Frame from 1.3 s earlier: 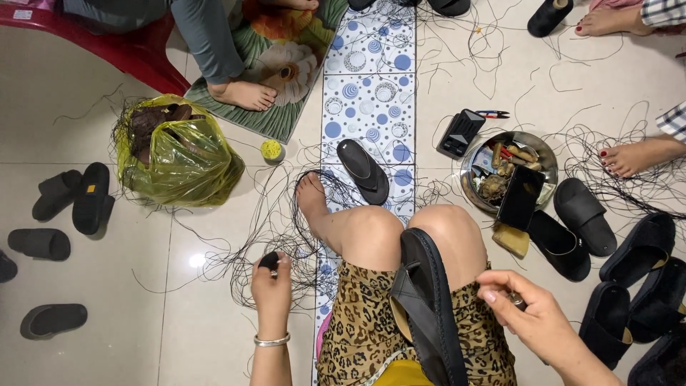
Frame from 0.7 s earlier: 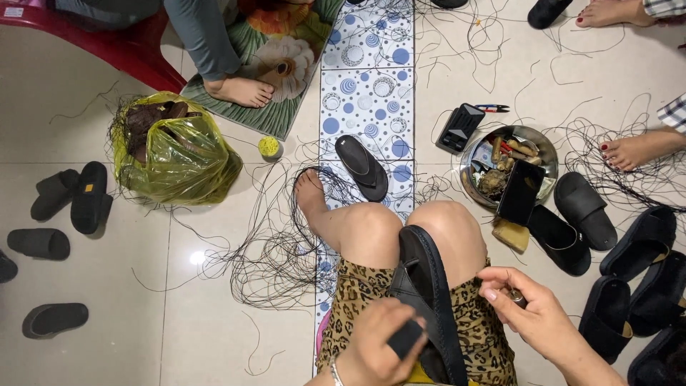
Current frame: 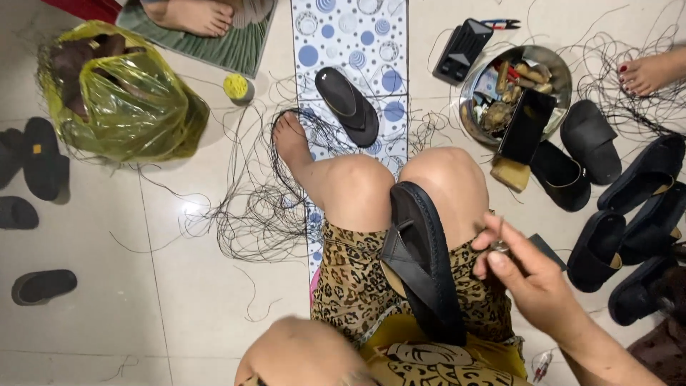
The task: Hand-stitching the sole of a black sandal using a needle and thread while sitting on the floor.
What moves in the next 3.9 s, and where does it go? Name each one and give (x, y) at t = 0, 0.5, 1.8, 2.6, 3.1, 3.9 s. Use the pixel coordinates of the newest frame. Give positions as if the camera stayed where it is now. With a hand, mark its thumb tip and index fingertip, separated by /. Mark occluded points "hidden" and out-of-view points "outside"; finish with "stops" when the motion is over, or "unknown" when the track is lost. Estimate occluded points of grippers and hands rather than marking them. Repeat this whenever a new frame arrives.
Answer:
stitching awl needle: (498, 247) (470, 249) (436, 261) (443, 263) (527, 271) (497, 260)
right hand: (492, 261)/(487, 215) (477, 254)/(462, 238) (446, 269)/(446, 257) (450, 268)/(448, 236) (517, 285)/(495, 254) (485, 268)/(481, 288)

